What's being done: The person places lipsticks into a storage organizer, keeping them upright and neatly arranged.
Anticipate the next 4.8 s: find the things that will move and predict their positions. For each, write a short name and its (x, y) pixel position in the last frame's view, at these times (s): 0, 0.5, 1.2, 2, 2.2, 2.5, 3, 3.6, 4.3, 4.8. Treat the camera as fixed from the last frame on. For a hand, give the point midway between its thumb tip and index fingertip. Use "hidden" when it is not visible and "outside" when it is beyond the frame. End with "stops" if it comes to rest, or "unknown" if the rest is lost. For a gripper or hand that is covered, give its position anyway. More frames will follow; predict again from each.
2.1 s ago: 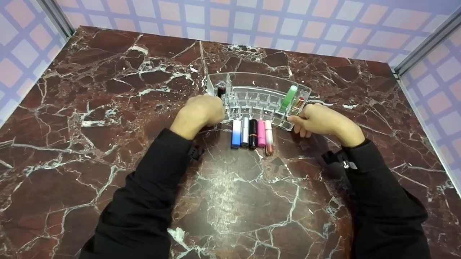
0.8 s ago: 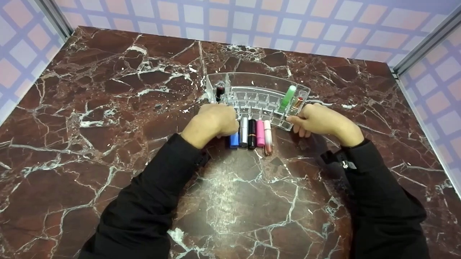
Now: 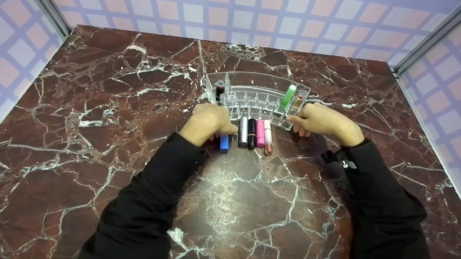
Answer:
blue and pale pink gradient lipstick: (224, 140) (233, 134) (255, 108) (262, 104) (265, 107) (265, 107) (264, 105) (264, 105) (263, 98) (254, 83)
left hand: (223, 127) (230, 123) (249, 101) (258, 98) (260, 100) (263, 100) (265, 89) (266, 88) (265, 81) (253, 65)
right hand: (289, 124) (289, 124) (284, 114) (268, 117) (266, 119) (264, 121) (263, 121) (262, 122) (268, 116) (282, 118)

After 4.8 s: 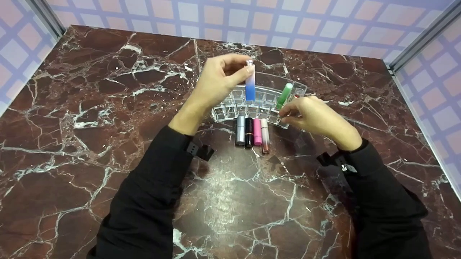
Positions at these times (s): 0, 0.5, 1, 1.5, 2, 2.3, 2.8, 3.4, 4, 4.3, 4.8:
blue and pale pink gradient lipstick: (250, 82) (245, 76) (235, 80) (232, 83) (231, 85) (229, 88) stops
left hand: (249, 64) (245, 60) (237, 68) (235, 72) (232, 75) (230, 77) (228, 80) (227, 80) (227, 80) (223, 78) (205, 86)

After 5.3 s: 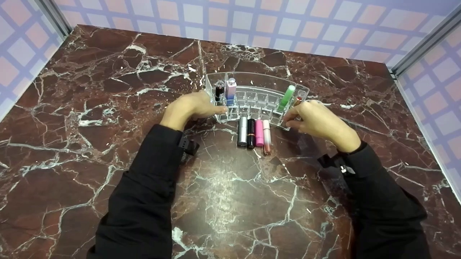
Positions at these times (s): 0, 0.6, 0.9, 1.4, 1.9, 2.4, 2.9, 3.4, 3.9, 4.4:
right hand: (283, 122) (283, 122) (283, 122) (283, 122) (276, 122) (267, 129) (271, 132) (272, 132) stops

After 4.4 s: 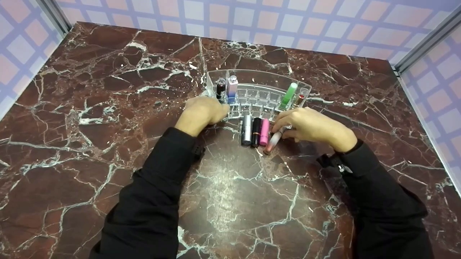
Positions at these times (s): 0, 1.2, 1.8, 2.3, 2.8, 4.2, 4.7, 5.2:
white and coral gradient lip gloss tube: (274, 140) (278, 140) (272, 123) (267, 107) (264, 107) (255, 102) stops
left hand: (217, 109) (216, 110) (216, 108) (234, 100) (253, 115) (238, 117) (236, 113) (240, 120)
right hand: (276, 132) (279, 132) (274, 118) (271, 102) (267, 102) (266, 95) (263, 93) (263, 92)

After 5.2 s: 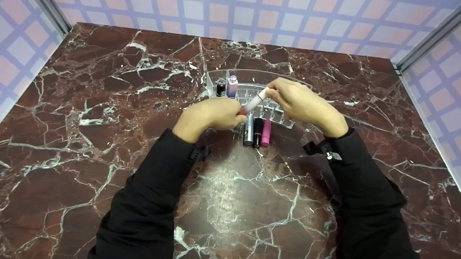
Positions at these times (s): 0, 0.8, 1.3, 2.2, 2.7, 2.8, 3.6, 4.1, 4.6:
white and coral gradient lip gloss tube: (254, 103) (259, 106) (260, 108) (263, 106) (266, 105) (266, 104) (267, 102) (272, 92) (275, 84)
left hand: (240, 120) (250, 127) (255, 129) (259, 130) (261, 128) (262, 128) (263, 125) (253, 116) (228, 112)
right hand: (263, 92) (261, 89) (261, 90) (262, 90) (265, 90) (264, 89) (264, 84) (273, 74) (278, 69)

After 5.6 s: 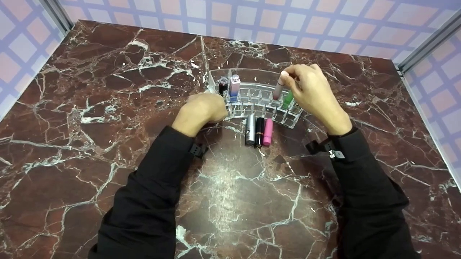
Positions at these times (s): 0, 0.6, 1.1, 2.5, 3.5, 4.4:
right hand: (275, 79) (275, 80) (277, 76) (302, 76) (298, 111) (294, 118)

